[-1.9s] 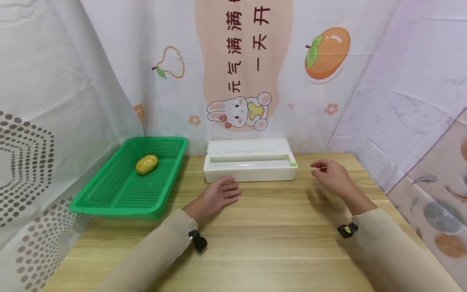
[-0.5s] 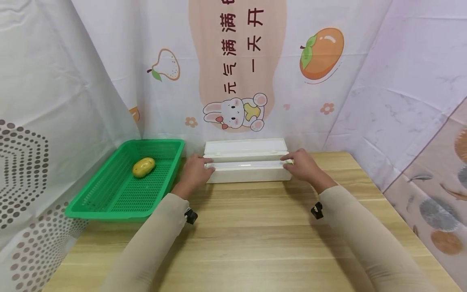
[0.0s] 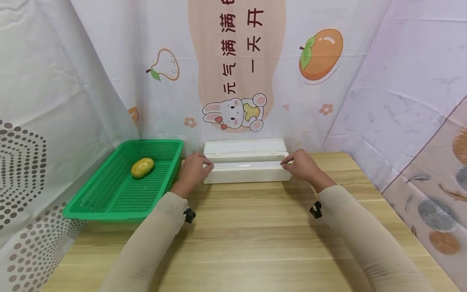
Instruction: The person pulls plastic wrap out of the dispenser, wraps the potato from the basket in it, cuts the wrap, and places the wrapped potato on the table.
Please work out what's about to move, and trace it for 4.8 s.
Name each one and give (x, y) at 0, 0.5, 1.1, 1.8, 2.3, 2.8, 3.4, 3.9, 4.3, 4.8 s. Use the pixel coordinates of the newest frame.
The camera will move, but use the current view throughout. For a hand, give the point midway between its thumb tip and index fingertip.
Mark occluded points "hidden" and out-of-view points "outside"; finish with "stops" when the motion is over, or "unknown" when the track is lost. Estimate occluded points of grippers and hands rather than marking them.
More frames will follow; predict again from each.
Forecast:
clear plastic wrap sheet: (247, 165) (247, 162) (247, 160) (246, 157) (247, 155) (246, 151) (247, 148) (246, 145) (246, 143) (247, 141)
left hand: (210, 166) (209, 162) (208, 155) (206, 150) (205, 144) (204, 138) (201, 132) (199, 125) (198, 119) (198, 113)
right hand: (282, 166) (282, 161) (283, 156) (286, 150) (288, 144) (290, 139) (292, 130) (294, 123) (295, 117) (296, 112)

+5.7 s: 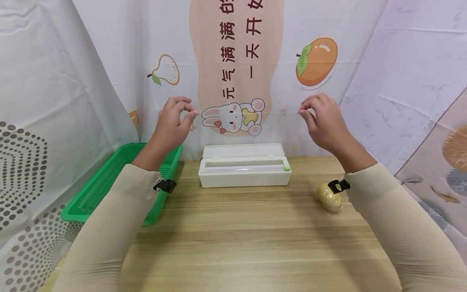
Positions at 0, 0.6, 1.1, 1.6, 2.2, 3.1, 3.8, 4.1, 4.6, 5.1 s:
clear plastic wrap sheet: (246, 141) (246, 142) (247, 142) (248, 144) (248, 151) (250, 180) (250, 203) (249, 207) (248, 216) (247, 222)
left hand: (192, 112) (188, 113) (186, 113) (183, 120) (177, 136) (178, 192) (185, 238) (191, 246) (198, 257) (201, 266)
right hand: (301, 111) (306, 111) (312, 111) (317, 117) (327, 132) (333, 192) (322, 234) (310, 242) (302, 251) (299, 258)

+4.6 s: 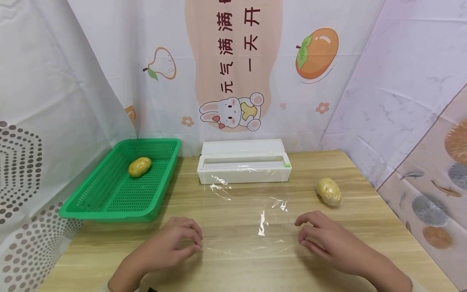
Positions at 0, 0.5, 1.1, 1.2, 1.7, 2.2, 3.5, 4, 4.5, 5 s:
left hand: (197, 253) (200, 262) (202, 259) (202, 259) (198, 262) (196, 238) (160, 150) (149, 141) (144, 149) (140, 154)
right hand: (302, 247) (299, 254) (294, 248) (295, 244) (284, 212) (281, 210) stops

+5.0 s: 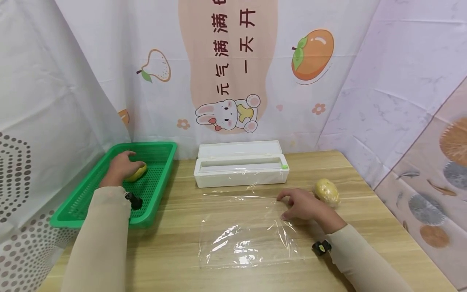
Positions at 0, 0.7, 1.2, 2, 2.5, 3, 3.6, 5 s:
yellow potato: (136, 171) (137, 171) (140, 175) (142, 179) (142, 179) (141, 167) (141, 154) (137, 138)
left hand: (134, 158) (134, 167) (137, 172) (140, 179) (141, 179) (139, 169) (138, 154) (131, 136)

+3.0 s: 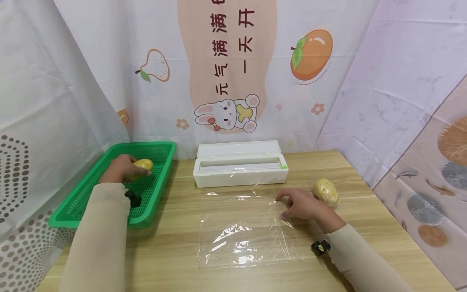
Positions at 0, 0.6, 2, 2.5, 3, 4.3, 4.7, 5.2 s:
yellow potato: (140, 167) (140, 154) (136, 138) (136, 137) (157, 144) (219, 175) (229, 188) (240, 204)
left hand: (138, 169) (137, 154) (130, 136) (129, 136) (150, 143) (216, 177) (229, 190) (240, 208)

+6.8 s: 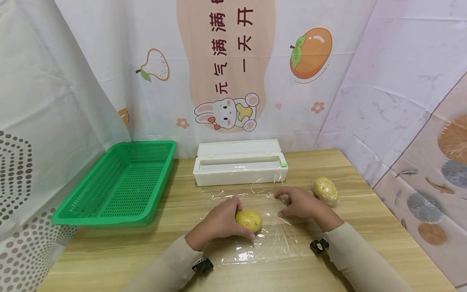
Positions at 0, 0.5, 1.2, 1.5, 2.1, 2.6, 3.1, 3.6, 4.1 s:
left hand: (246, 227) (247, 227) (247, 227) (246, 226) (246, 224) (245, 224) (242, 223) (220, 233) (209, 247)
right hand: (276, 208) (276, 208) (276, 208) (276, 208) (277, 208) (277, 208) (276, 208) (278, 204) (283, 222)

